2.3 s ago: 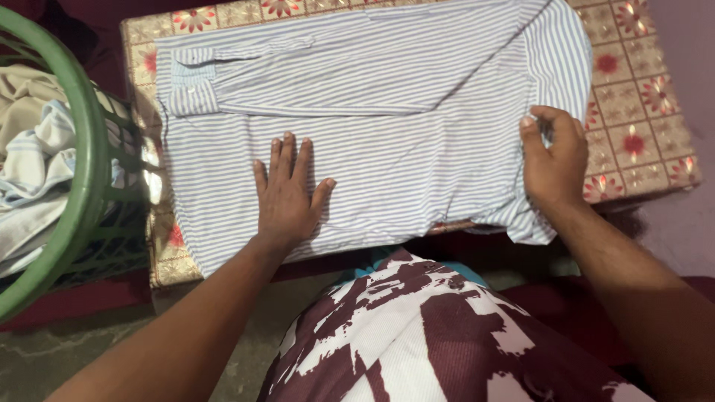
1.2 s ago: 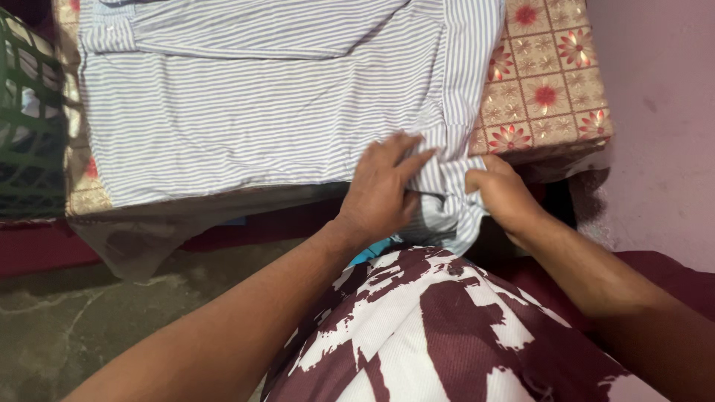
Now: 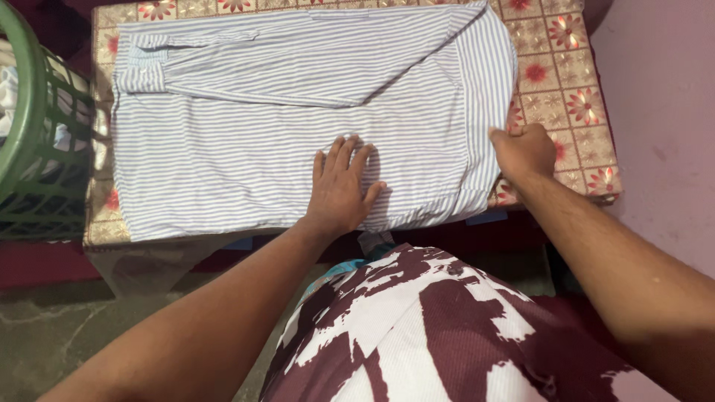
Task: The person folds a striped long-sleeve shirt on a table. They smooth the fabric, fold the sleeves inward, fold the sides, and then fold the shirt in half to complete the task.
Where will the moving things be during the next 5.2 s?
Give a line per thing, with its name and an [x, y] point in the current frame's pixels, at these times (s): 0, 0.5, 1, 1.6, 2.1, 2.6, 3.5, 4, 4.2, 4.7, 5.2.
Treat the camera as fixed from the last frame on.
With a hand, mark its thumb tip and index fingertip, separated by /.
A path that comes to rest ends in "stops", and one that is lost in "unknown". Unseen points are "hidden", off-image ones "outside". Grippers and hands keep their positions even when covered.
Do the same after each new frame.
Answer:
blue and white striped long-sleeve shirt: [307, 117] [312, 115] [306, 81] [306, 81] [306, 81] [306, 81] [305, 99] [311, 111] [315, 115] [313, 127] [313, 127]
left hand: [383, 187]/[369, 145] [389, 177]/[380, 132] [407, 183]/[374, 105] [383, 175]/[364, 121] [384, 149]/[370, 94] [376, 146]/[366, 94] [365, 116]/[362, 91] [354, 109]/[362, 99] [356, 109]/[365, 101] [368, 92]/[367, 58] [359, 121]/[311, 65]
right hand: [494, 132]/[512, 139] [489, 127]/[519, 114] [400, 159]/[424, 103] [422, 123]/[470, 75] [431, 92]/[471, 36] [447, 110]/[482, 64] [489, 1]/[483, 21] [489, 8]/[494, 16] [497, 6]/[503, 12] [417, 55]/[453, 20] [419, 78]/[480, 17]

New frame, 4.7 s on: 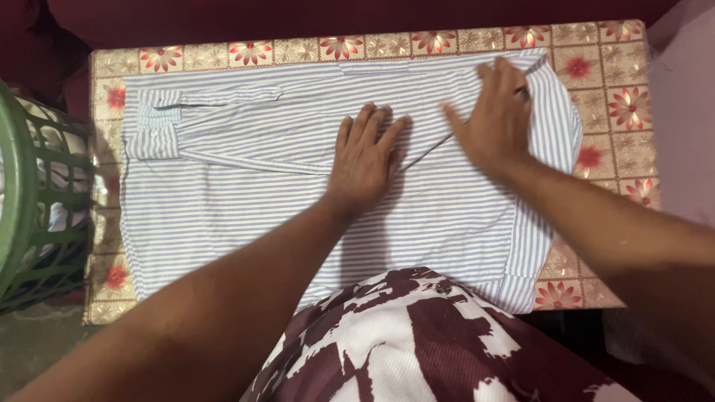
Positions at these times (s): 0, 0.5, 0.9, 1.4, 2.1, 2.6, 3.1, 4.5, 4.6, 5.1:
blue and white striped long-sleeve shirt: [341, 179] [341, 179] [341, 179] [341, 179] [341, 179] [337, 189] [335, 196] [366, 158] [366, 160] [359, 170]
left hand: [403, 153]/[403, 117] [392, 183]/[341, 119] [317, 162]/[272, 121] [255, 197]/[203, 173] [189, 271]/[139, 279] [169, 281]/[156, 295] [173, 284]/[171, 290] [155, 194]/[178, 182] [161, 189]/[180, 184] [340, 203]/[337, 211]
right hand: [453, 106]/[495, 71] [456, 133]/[525, 68] [457, 158]/[508, 106] [426, 233]/[461, 180] [504, 252]/[560, 233] [525, 249]/[537, 262] [513, 264]/[527, 272] [530, 126]/[532, 139] [547, 132]/[549, 155] [504, 278]/[540, 295]

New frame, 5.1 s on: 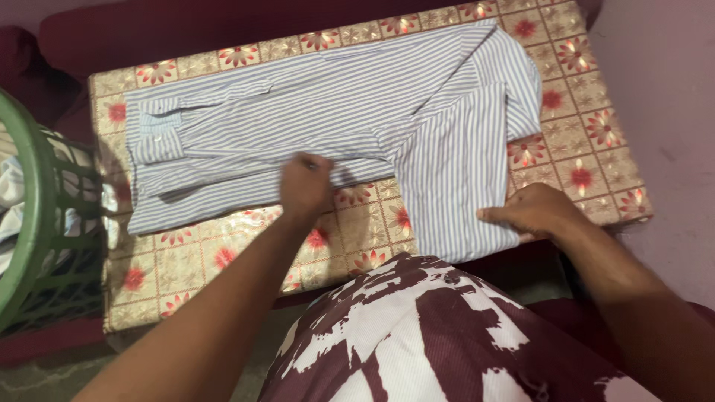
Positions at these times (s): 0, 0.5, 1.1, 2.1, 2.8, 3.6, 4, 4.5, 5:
blue and white striped long-sleeve shirt: [341, 128] [334, 131] [339, 133] [327, 133] [326, 121] [318, 115] [318, 118] [320, 118] [326, 122]
left hand: [325, 157]/[324, 167] [452, 242]/[418, 200] [206, 91]/[298, 91] [289, 111]/[265, 93] [320, 82]/[309, 90] [239, 153]/[203, 134] [177, 134]/[119, 152] [173, 198]/[120, 198] [170, 214]/[128, 193]
right hand: [482, 215]/[516, 228] [471, 133]/[450, 145] [457, 111]/[426, 135] [488, 133]/[512, 112] [504, 122]/[510, 138] [490, 134]/[508, 130] [496, 135]/[509, 134] [499, 145]/[512, 147] [507, 152]/[516, 141]

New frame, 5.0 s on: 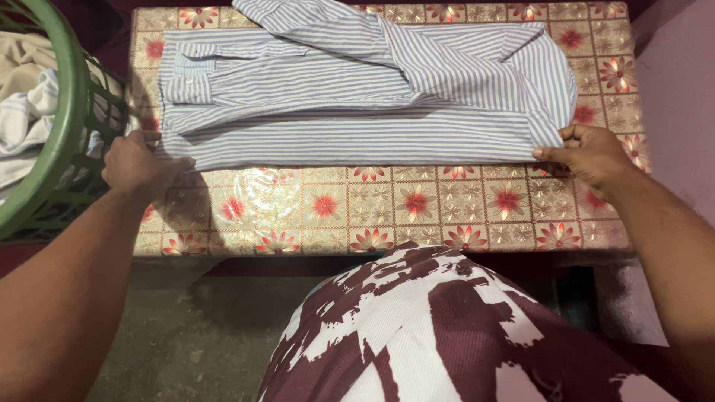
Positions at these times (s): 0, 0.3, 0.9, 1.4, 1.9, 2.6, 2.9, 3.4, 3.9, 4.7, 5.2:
blue and white striped long-sleeve shirt: [363, 95] [367, 98] [367, 95] [369, 96] [373, 99] [378, 98] [379, 95] [382, 91] [396, 80] stops
left hand: [193, 166]/[155, 139] [196, 170]/[167, 161] [167, 163]/[159, 166] [169, 172]/[154, 185] [187, 153]/[163, 137] [189, 115]/[169, 116] [193, 120]/[171, 125] [192, 114]/[169, 122] [359, 162]/[357, 140] [373, 164]/[353, 113] [371, 163]/[352, 113]
right hand: [536, 154]/[546, 145] [538, 159]/[543, 155] [565, 144]/[562, 144] [559, 153]/[562, 165] [548, 136]/[556, 136] [544, 116]/[559, 112] [539, 117]/[562, 114] [540, 125]/[573, 123] [459, 146]/[515, 119] [439, 152]/[486, 116] [415, 160]/[437, 112]

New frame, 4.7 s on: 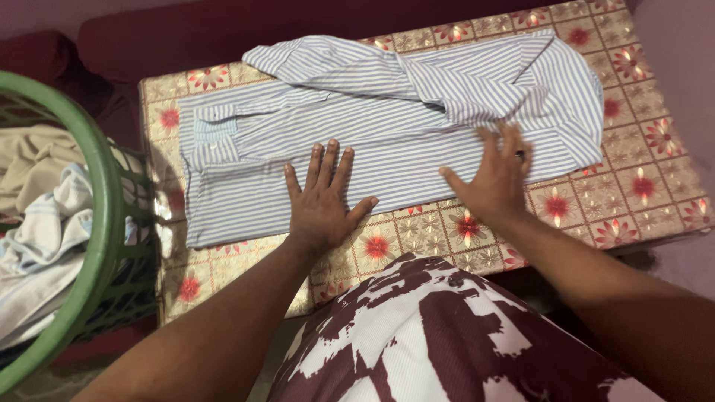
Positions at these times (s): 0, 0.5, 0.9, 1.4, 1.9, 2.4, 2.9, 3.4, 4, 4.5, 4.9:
blue and white striped long-sleeve shirt: [389, 136] [389, 136] [389, 136] [389, 136] [389, 136] [389, 136] [380, 149] [380, 154] [384, 177] stops
left hand: [375, 198]/[347, 149] [373, 198]/[346, 150] [337, 201]/[299, 158] [287, 230]/[246, 190] [261, 229]/[262, 203] [241, 226]/[246, 202] [237, 232]/[247, 211] [239, 239]/[243, 221] [240, 256]/[245, 240] [385, 235]/[379, 198] [391, 231]/[374, 187]
right hand: [439, 173]/[483, 129] [417, 185]/[432, 133] [433, 189]/[460, 124] [481, 195]/[488, 144] [509, 185]/[488, 148] [532, 173]/[497, 148] [549, 173]/[493, 146] [558, 174]/[516, 160] [552, 216]/[523, 189] [420, 232]/[411, 200] [423, 243]/[409, 201]

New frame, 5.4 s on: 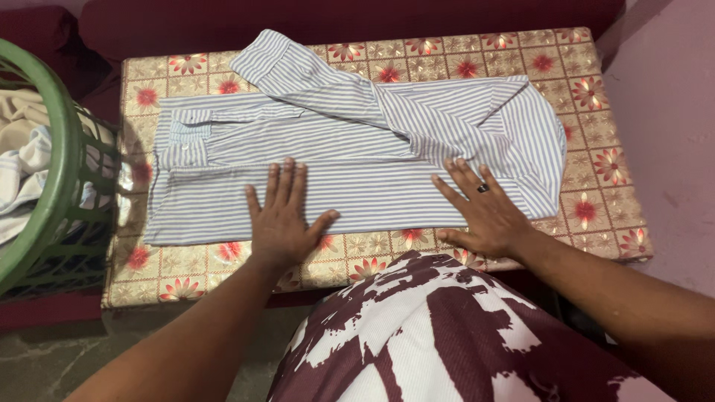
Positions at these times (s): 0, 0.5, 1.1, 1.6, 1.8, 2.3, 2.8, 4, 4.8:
blue and white striped long-sleeve shirt: [354, 159] [354, 159] [365, 137] [375, 133] [378, 134] [376, 135] [373, 133] [366, 115] [373, 127]
left hand: [334, 211]/[298, 165] [286, 195]/[247, 161] [306, 147]/[284, 131] [335, 130]/[320, 125] [346, 127]/[335, 122] [341, 119]/[346, 123] [312, 70]/[329, 107] outside [189, 116]/[208, 104]
right hand: [438, 234]/[435, 178] [423, 184]/[436, 151] [382, 79]/[407, 57] [388, 136]/[393, 128] [384, 107]/[397, 100] [368, 81]/[389, 64] [375, 114]/[363, 101] [530, 86]/[454, 107] [509, 128]/[480, 121]

